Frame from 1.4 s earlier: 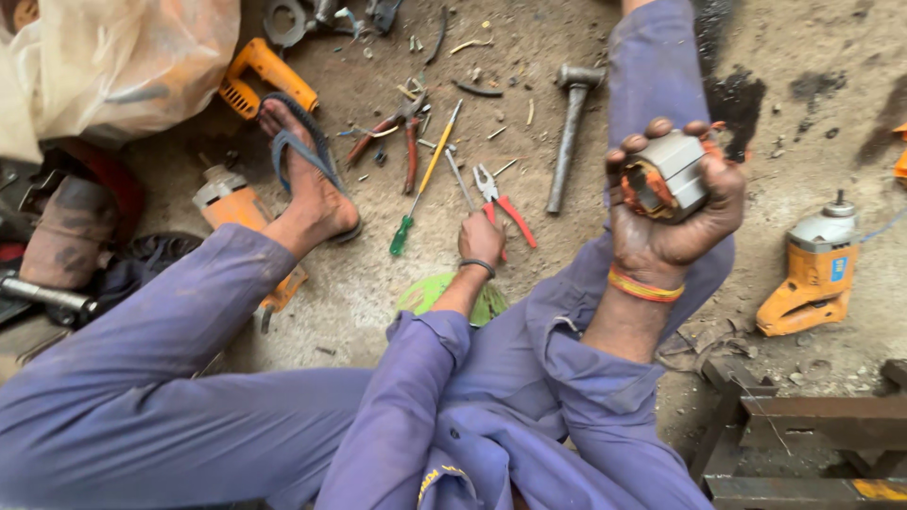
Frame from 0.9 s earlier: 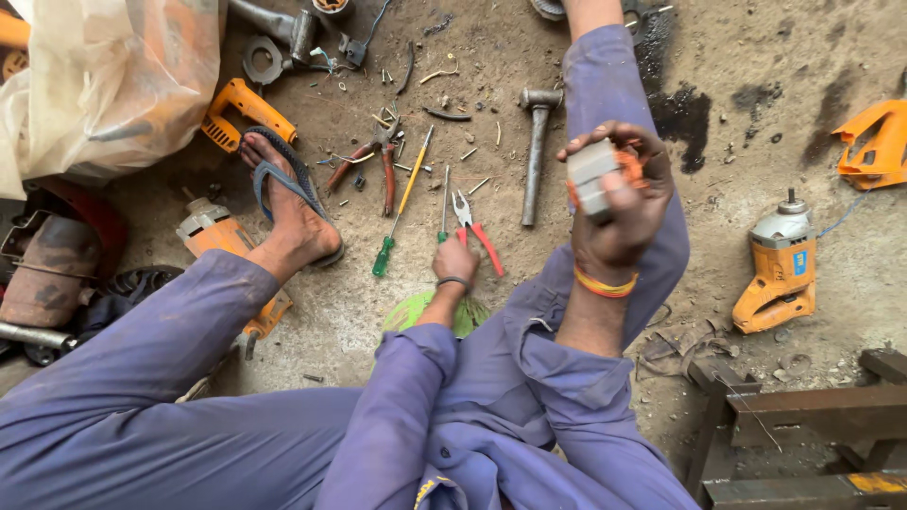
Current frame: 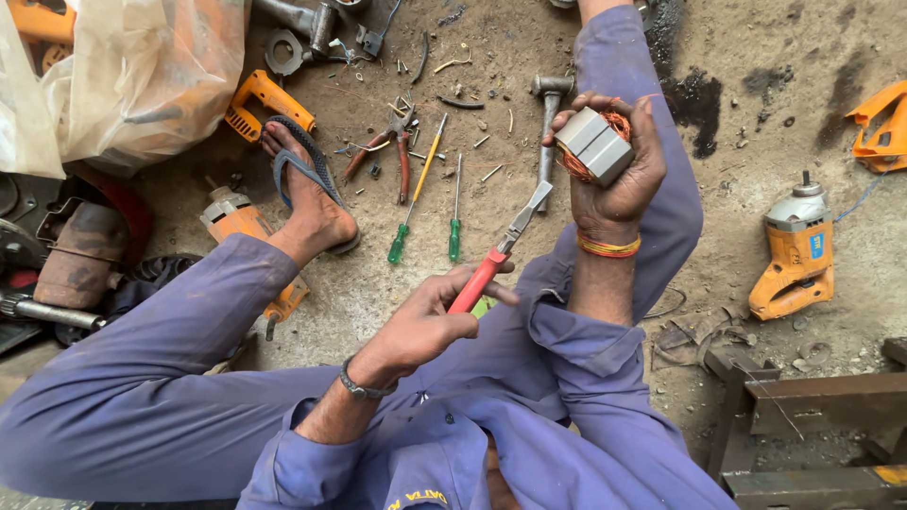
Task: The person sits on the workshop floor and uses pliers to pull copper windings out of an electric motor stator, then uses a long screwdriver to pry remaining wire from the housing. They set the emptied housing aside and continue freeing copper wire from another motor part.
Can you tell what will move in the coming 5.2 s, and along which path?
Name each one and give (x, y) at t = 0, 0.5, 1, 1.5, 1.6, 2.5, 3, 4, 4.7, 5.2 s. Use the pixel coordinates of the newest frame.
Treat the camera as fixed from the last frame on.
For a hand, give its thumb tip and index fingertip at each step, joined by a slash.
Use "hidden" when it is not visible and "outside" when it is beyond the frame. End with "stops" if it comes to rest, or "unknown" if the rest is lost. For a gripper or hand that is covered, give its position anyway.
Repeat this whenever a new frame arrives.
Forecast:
motor stator with copper windings: (594, 146) (592, 149) (586, 154) (578, 150) (573, 144) (591, 98) (530, 123) (576, 112) (574, 114) (583, 103)
red-handled pliers: (499, 252) (516, 245) (512, 246) (513, 243) (516, 241) (529, 303) (475, 264) (510, 214) (522, 209) (533, 188)
left hand: (467, 332)/(509, 290) (485, 322)/(530, 289) (484, 326)/(519, 301) (504, 298)/(509, 276) (526, 290)/(494, 263) (518, 337)/(523, 303) (476, 319)/(469, 310) (516, 261)/(513, 233) (527, 262)/(508, 201) (541, 229)/(528, 221)
right hand: (658, 104)/(603, 102) (665, 118)/(597, 106) (640, 139)/(586, 119) (590, 162)/(570, 118) (583, 156)/(572, 112) (590, 20)/outside (559, 70)/(539, 63) (592, 81)/(583, 69) (578, 85)/(574, 72) (583, 85)/(594, 51)

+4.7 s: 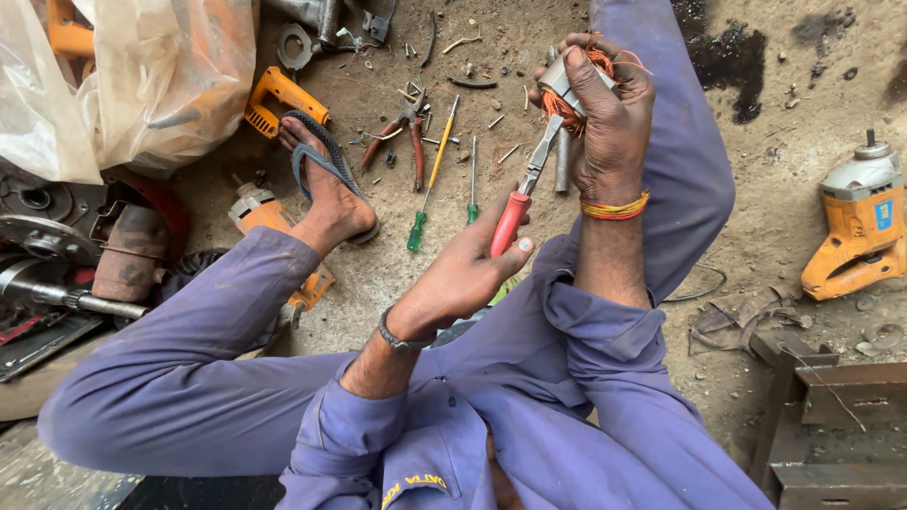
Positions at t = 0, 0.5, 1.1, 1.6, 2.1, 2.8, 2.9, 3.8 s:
motor stator with copper windings: (574, 85) (583, 72) (575, 98) (545, 101) (583, 80) (543, 95) (578, 76) (784, 338)
red-handled pliers: (524, 191) (536, 168) (515, 179) (495, 189) (538, 182) (510, 205) (497, 216) (454, 178)
left hand: (530, 247)/(512, 184) (546, 212)/(534, 204) (530, 222)/(521, 197) (516, 227)/(508, 222) (524, 233)/(517, 194) (512, 253)/(493, 222) (506, 255)/(485, 217) (487, 184)/(490, 198)
right hand: (576, 53)/(572, 39) (580, 52)/(593, 13) (558, 4)/outside (536, 22)/outside outside (542, 26)/outside (593, 5)/outside (879, 308)/(780, 225)

